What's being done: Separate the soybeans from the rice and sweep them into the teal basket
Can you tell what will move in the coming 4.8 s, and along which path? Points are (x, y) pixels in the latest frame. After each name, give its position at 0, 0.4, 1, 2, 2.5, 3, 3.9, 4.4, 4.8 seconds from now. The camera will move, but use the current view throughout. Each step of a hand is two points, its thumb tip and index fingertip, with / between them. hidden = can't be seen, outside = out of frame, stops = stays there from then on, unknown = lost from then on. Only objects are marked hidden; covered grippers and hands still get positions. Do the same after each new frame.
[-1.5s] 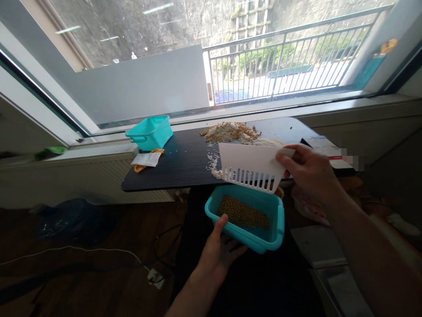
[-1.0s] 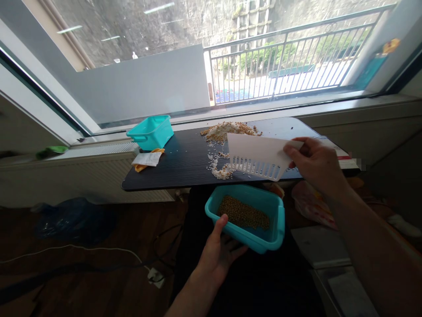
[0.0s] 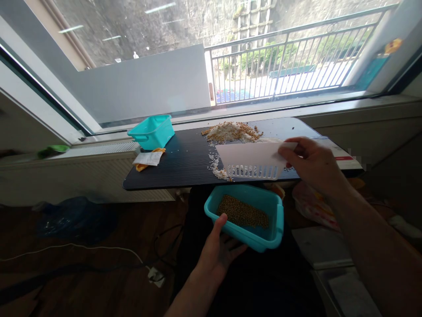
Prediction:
white slotted plastic scraper: (251, 160) (254, 163) (256, 163) (243, 160) (246, 161) (249, 165) (257, 152) (256, 158) (255, 162)
right hand: (279, 149)/(281, 146) (284, 151)/(286, 149) (279, 155)/(284, 155) (270, 151)/(271, 148) (272, 152)/(274, 150) (275, 153)/(277, 151) (281, 144)/(283, 141) (283, 149)/(286, 146) (280, 152)/(283, 149)

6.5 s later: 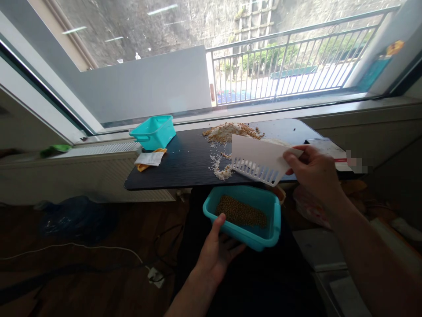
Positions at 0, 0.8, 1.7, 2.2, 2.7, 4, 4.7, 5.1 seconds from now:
white slotted plastic scraper: (259, 158) (257, 161) (247, 155) (245, 158) (247, 162) (253, 155) (241, 165) (241, 164)
right hand: (283, 153)/(287, 152) (279, 156)/(283, 156) (271, 146)/(272, 145) (270, 148)/(272, 146) (272, 152)/(274, 150) (278, 146)/(280, 142) (271, 155)/(270, 152) (270, 156)/(272, 154)

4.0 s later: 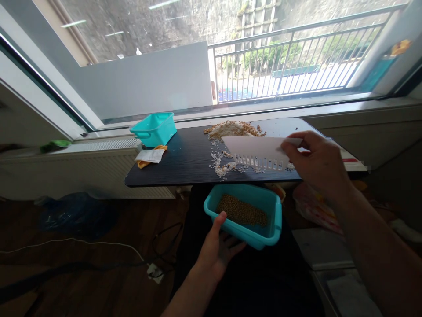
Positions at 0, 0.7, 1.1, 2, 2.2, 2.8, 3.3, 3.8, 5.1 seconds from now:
white slotted plastic scraper: (256, 153) (244, 163) (243, 163) (243, 166) (256, 163) (246, 158) (248, 165) (246, 168) (242, 161)
right hand: (282, 145)/(284, 141) (274, 153)/(274, 151) (273, 155)/(276, 153) (266, 161)/(269, 162) (280, 158)/(285, 158) (271, 152)/(274, 150) (274, 157)/(277, 156) (273, 158)/(276, 156) (264, 154)/(266, 154)

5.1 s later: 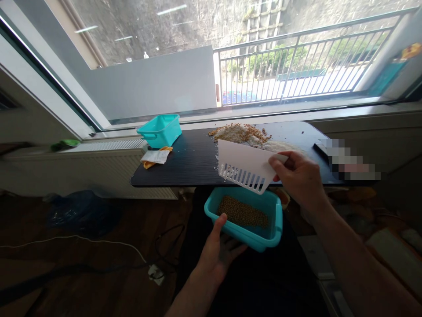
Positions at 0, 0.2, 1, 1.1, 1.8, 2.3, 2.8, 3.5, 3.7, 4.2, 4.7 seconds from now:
teal basket with soybeans: (244, 217) (244, 218) (241, 217) (241, 217) (242, 217) (241, 216) (239, 216) (236, 215) stops
white slotted plastic scraper: (246, 165) (253, 164) (248, 151) (247, 152) (243, 154) (246, 159) (246, 159) (237, 155) (237, 156) (235, 158) (234, 159)
right hand: (269, 158)/(271, 158) (275, 159)/(277, 158) (272, 143)/(272, 141) (270, 141)/(270, 140) (267, 143)/(267, 141) (273, 146)/(273, 145) (272, 146)/(271, 144) (260, 142)/(260, 140) (258, 144)/(257, 142) (258, 145)/(257, 144) (255, 146)/(255, 144)

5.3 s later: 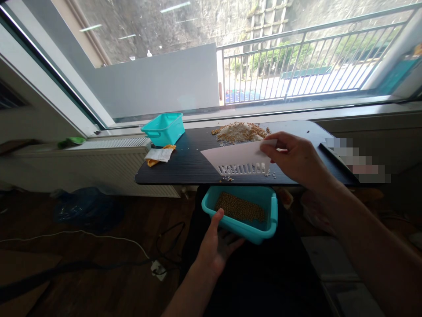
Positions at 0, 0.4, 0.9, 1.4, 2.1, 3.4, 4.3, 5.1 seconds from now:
teal basket with soybeans: (240, 213) (240, 213) (239, 213) (239, 214) (248, 228) (241, 227) (240, 227) (241, 231)
white slotted plastic scraper: (238, 158) (245, 161) (237, 162) (243, 165) (248, 205) (249, 228) (226, 190) (245, 191)
left hand: (221, 208)/(229, 211) (220, 207)/(228, 211) (220, 207)/(228, 210) (219, 207)/(227, 212) (227, 219)/(235, 222) (244, 234)/(242, 216) (211, 189)/(213, 192) (225, 188)/(228, 194)
right hand: (261, 146)/(259, 145) (272, 147)/(270, 146) (265, 149)/(263, 149) (273, 155)/(272, 153) (266, 195)/(263, 189) (266, 236)/(260, 219) (268, 230)/(265, 214) (269, 232)/(264, 217)

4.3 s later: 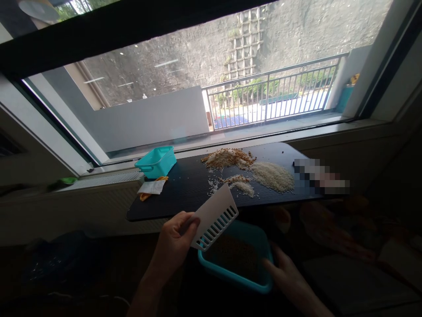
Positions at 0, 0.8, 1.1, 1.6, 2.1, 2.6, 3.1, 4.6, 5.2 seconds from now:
teal basket with soybeans: (236, 256) (237, 261) (241, 261) (243, 258) (245, 257) (240, 254) (238, 255) (246, 246) (256, 240)
white slotted plastic scraper: (214, 217) (231, 216) (243, 237) (240, 240) (239, 238) (199, 194) (199, 179) (203, 172) (221, 175)
left hand: (199, 218)/(203, 220) (212, 215)/(216, 221) (226, 231)/(230, 238) (223, 236)/(227, 242) (224, 234)/(227, 241) (185, 199)/(187, 200) (188, 174)/(188, 178) (194, 164)/(192, 168) (214, 163)/(212, 169)
right hand: (263, 255)/(259, 237) (264, 257)/(259, 240) (264, 259)/(260, 242) (263, 252)/(260, 237) (266, 252)/(261, 236) (265, 251)/(260, 238) (263, 252)/(259, 241) (267, 237)/(265, 236) (279, 229)/(274, 224)

